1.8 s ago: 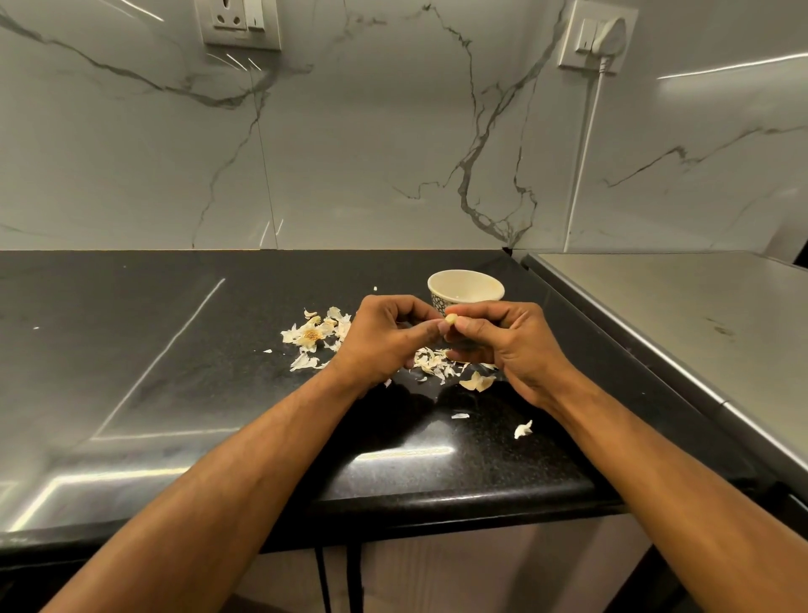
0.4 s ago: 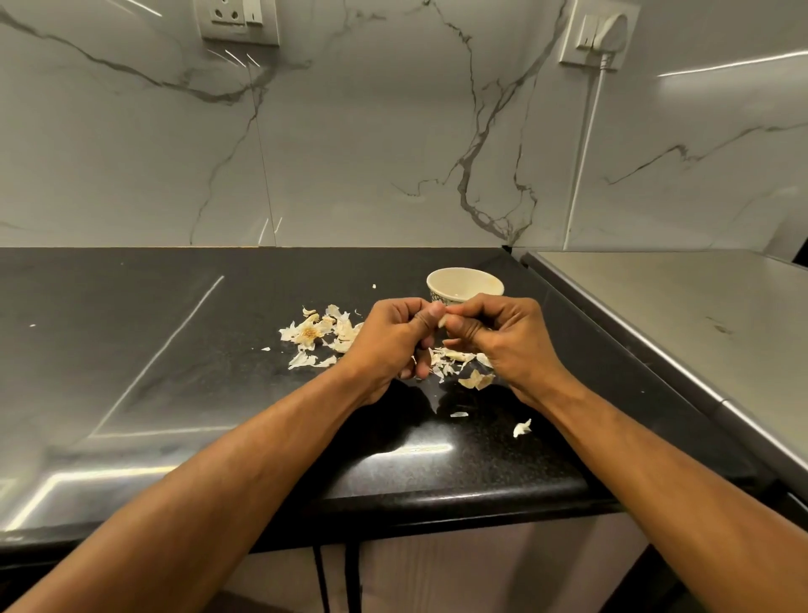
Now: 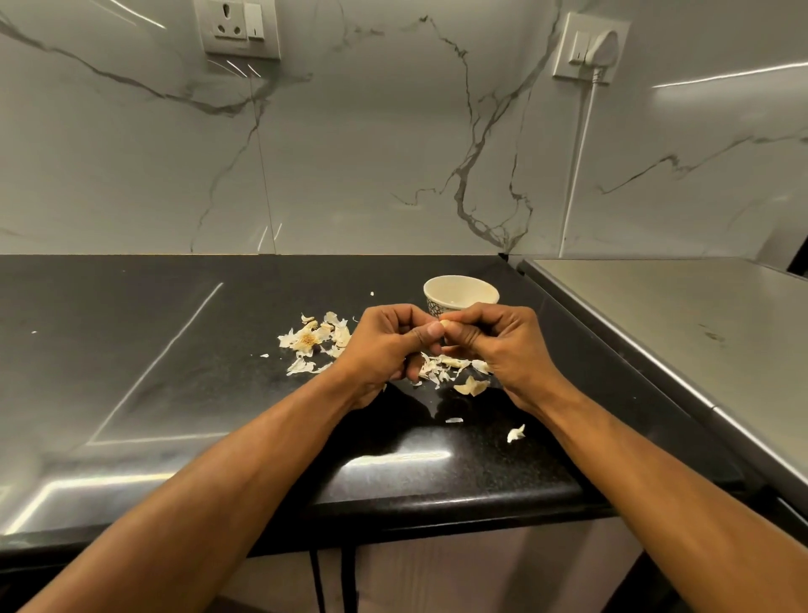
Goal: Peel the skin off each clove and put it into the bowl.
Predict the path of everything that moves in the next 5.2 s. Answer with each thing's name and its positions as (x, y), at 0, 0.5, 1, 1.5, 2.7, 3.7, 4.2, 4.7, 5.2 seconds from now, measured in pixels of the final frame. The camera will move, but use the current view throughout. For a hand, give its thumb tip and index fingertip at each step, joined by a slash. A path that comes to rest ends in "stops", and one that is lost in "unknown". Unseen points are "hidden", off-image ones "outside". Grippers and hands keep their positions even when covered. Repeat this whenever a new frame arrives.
left hand: (443, 327)/(441, 335) (437, 322)/(440, 328) (441, 317)/(449, 330) (439, 320)/(443, 324) (428, 326)/(438, 328) (425, 332)/(436, 333) (427, 316)/(438, 325) stops

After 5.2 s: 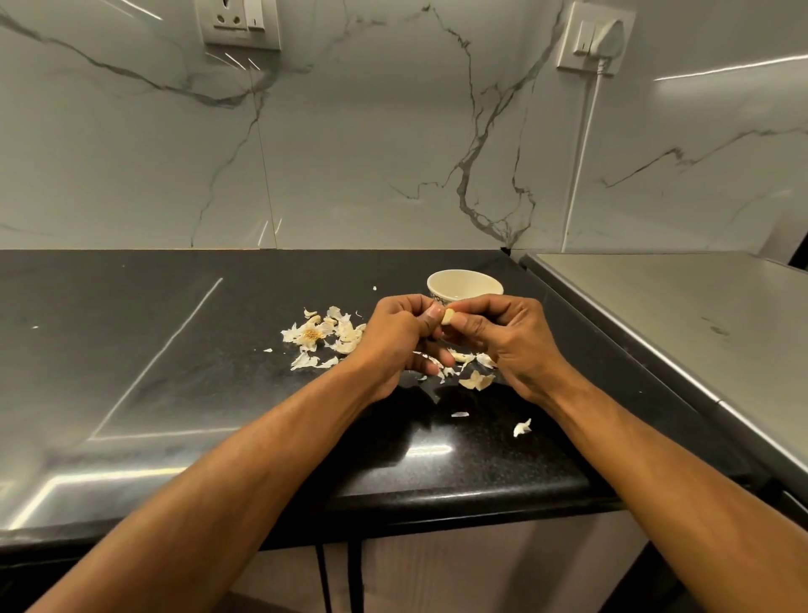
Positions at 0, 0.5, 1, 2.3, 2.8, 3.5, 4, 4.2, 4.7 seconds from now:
left hand: (437, 308)/(450, 323) (432, 314)/(431, 313) (447, 323)/(448, 316) (435, 307)/(444, 323) (440, 304)/(450, 324) (432, 301)/(439, 317) (437, 289)/(445, 319) (440, 300)/(451, 318) (449, 315)/(450, 312)

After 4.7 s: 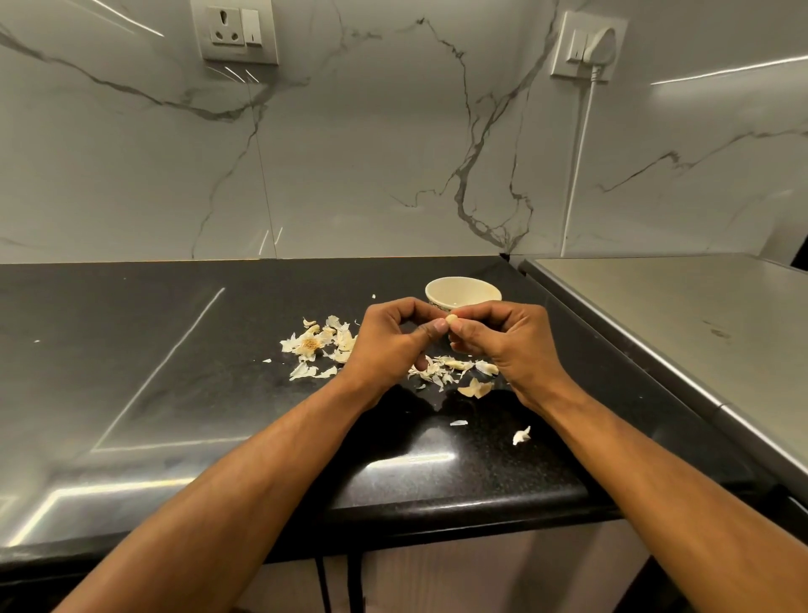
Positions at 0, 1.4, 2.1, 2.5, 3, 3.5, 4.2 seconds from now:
small pale garlic clove: (451, 320) (447, 329) (442, 333) (474, 299) (476, 280) hidden hidden
left hand: (447, 323)/(448, 321) (410, 320)/(413, 324) (433, 324)/(439, 333) (421, 334)/(430, 329) (427, 336)/(435, 336) (429, 341)/(437, 340) (430, 344)/(439, 345)
right hand: (453, 323)/(452, 317) (449, 334)/(448, 322) (449, 336)/(442, 326) (477, 301)/(475, 288) (477, 269)/(472, 268) (482, 277)/(479, 271) (487, 335)/(484, 337)

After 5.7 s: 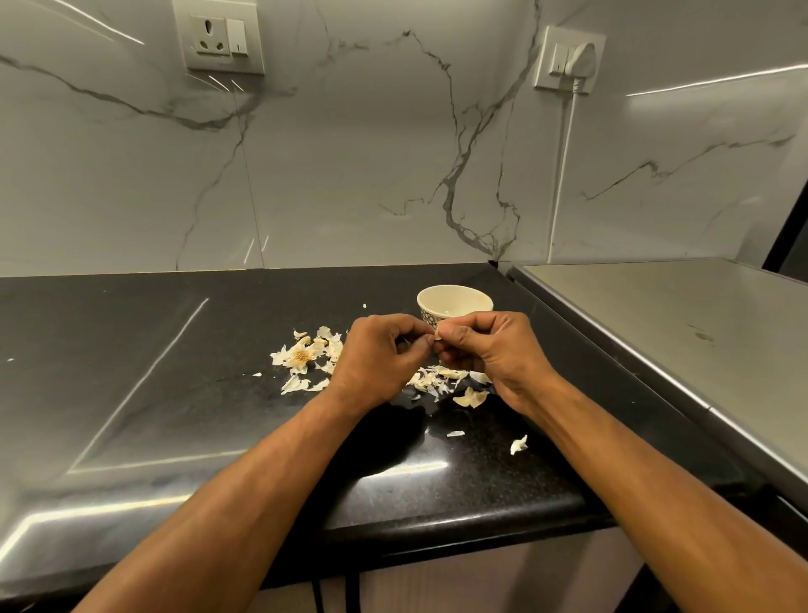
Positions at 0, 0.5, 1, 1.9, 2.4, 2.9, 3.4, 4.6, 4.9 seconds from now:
left hand: (432, 337)/(438, 333) (438, 347)/(426, 355) (429, 334)/(430, 340) (438, 341)/(435, 341) (431, 337)/(434, 341) (436, 333)/(432, 341) (406, 332)/(409, 337) (431, 343)/(434, 348) (426, 349)/(426, 355)

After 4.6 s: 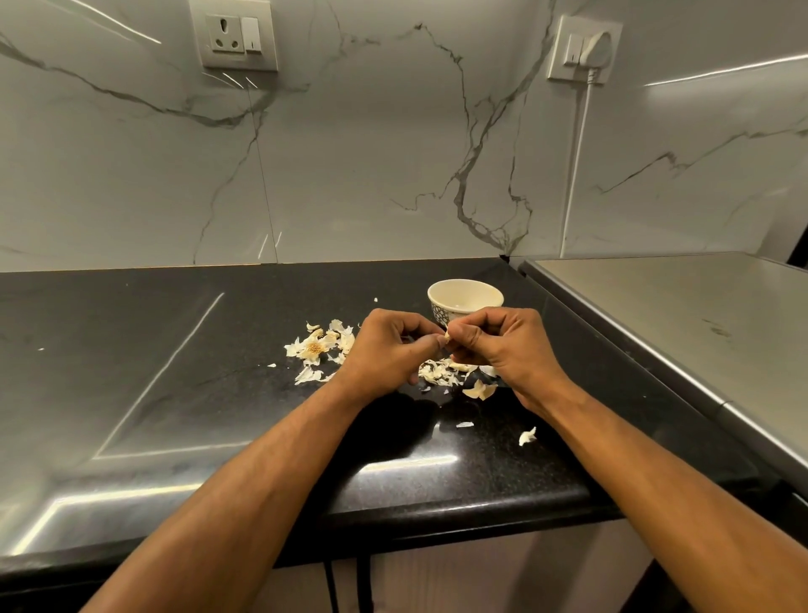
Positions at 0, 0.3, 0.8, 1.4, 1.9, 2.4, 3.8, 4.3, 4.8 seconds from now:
right hand: (449, 332)/(449, 330) (443, 336)/(442, 332) (450, 330)/(450, 330) (445, 324)/(443, 328) (449, 328)/(439, 322) (458, 315)/(444, 328) (448, 339)/(442, 331) (450, 337)/(443, 338) (453, 332)/(447, 337)

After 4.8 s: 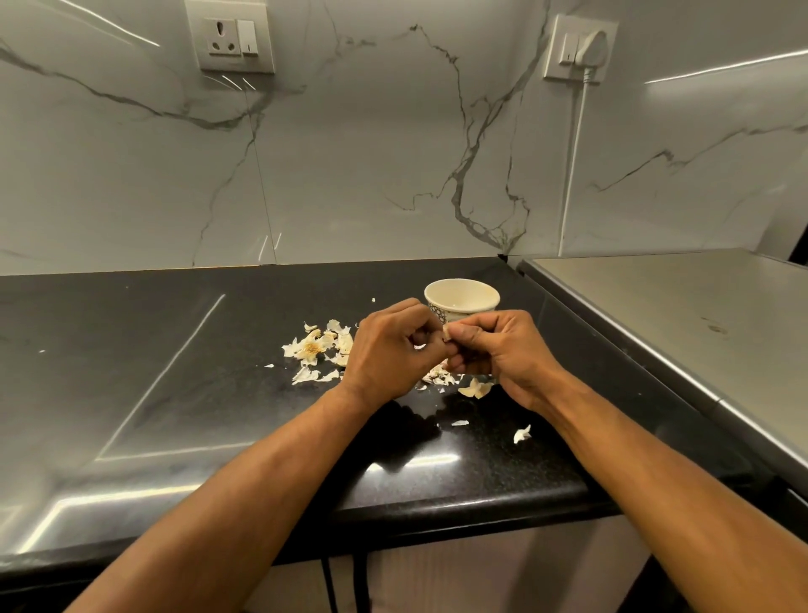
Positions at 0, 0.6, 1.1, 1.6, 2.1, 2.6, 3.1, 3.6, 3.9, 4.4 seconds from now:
left hand: (444, 329)/(433, 336) (432, 337)/(435, 343) (439, 332)/(438, 334) (424, 337)/(432, 343) (424, 339)/(427, 348) (424, 337)/(430, 343) (427, 335)/(428, 341) (423, 331)/(426, 337) (408, 328)/(411, 340) (403, 337)/(421, 339)
right hand: (448, 331)/(442, 337) (446, 335)/(443, 336) (444, 342)/(440, 335) (438, 349)/(436, 342) (441, 352)/(437, 344) (444, 350)/(437, 342) (443, 350)/(428, 328) (449, 334)/(443, 324) (454, 324)/(450, 319) (453, 324)/(446, 319)

